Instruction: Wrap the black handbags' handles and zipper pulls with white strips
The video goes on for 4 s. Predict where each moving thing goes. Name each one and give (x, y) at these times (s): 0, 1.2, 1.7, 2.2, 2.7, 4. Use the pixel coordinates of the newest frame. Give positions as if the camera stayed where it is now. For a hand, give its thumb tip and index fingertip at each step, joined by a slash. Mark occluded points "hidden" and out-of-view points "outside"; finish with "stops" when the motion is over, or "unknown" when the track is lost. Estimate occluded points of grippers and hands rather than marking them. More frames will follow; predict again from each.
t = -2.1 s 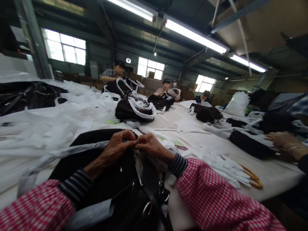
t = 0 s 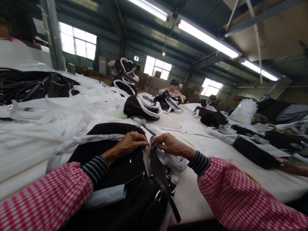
coiled white-wrapped strap: (173, 160) (173, 160) (173, 157) (168, 156) hidden hidden
right hand: (160, 147)/(151, 147) (159, 153)/(154, 150) (159, 144)/(154, 144) (148, 137)/(148, 134) (149, 137)/(150, 137) (148, 138)/(148, 139)

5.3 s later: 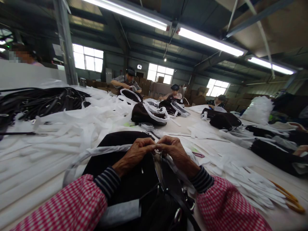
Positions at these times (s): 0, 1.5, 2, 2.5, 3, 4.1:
black handbag with white-wrapped handle: (137, 185) (105, 192) (119, 184) (118, 183) (127, 180) (142, 68)
coiled white-wrapped strap: hidden (166, 157) (159, 156) (158, 153) (153, 174) (159, 54)
left hand: (160, 146)/(157, 151) (147, 152)/(155, 157) (141, 163)/(152, 152) (139, 165)/(138, 164) (69, 206)/(83, 198) (120, 58)/(108, 58)
right hand: (156, 145)/(159, 147) (184, 170)/(174, 159) (172, 173)/(163, 162) (167, 168)/(169, 158) (177, 171)/(180, 186) (176, 73)/(175, 75)

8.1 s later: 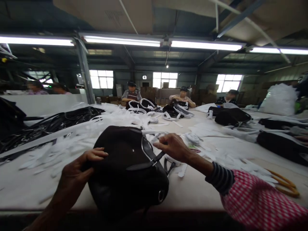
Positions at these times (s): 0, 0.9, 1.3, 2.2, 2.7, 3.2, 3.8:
black handbag with white-wrapped handle: (128, 170) (126, 157) (124, 173) (130, 174) (137, 174) (129, 178) (128, 162)
left hand: (101, 165)/(100, 163) (76, 160)/(88, 154) (78, 122)/(86, 117) (133, 127)/(130, 133) (150, 138)/(152, 138) (144, 154)/(142, 154) (143, 153)/(146, 154)
right hand: (154, 144)/(167, 150) (109, 182)/(93, 180) (153, 147)/(151, 143) (170, 198)/(185, 200) (152, 167)/(152, 170) (153, 172)/(154, 173) (153, 172)/(155, 172)

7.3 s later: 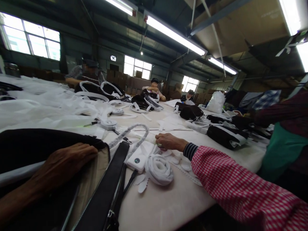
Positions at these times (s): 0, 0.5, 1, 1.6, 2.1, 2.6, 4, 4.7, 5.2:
black handbag with white-wrapped handle: hidden hidden hidden (12, 230) outside (10, 230) outside outside outside
small green tag: hidden hidden (160, 143) (113, 145) (97, 158) (100, 163) hidden hidden hidden
right hand: (158, 146)/(160, 147) (158, 147)/(161, 147) (164, 141)/(164, 145) (114, 145)/(116, 149) (99, 156)/(104, 158) (101, 159)/(105, 162) (88, 166)/(92, 167) (81, 161)/(94, 156) (95, 165)/(95, 169)

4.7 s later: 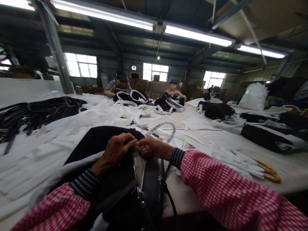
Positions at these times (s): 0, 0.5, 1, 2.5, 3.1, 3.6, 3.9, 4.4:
black handbag with white-wrapped handle: (116, 180) (117, 179) (117, 180) (106, 175) (114, 170) (120, 163) (127, 162) (149, 162)
left hand: (135, 140)/(135, 142) (135, 148)/(137, 150) (136, 151)/(137, 153) (137, 143)/(136, 144) (138, 148)/(136, 150) (142, 150)/(139, 154) (149, 155)/(145, 160) (181, 139)/(173, 140)
right hand: (136, 147)/(143, 145) (144, 151)/(145, 153) (145, 155)/(141, 157) (187, 181)/(187, 186) (160, 161)/(162, 160) (161, 163)/(160, 161) (162, 164)/(159, 159) (200, 144)/(196, 139)

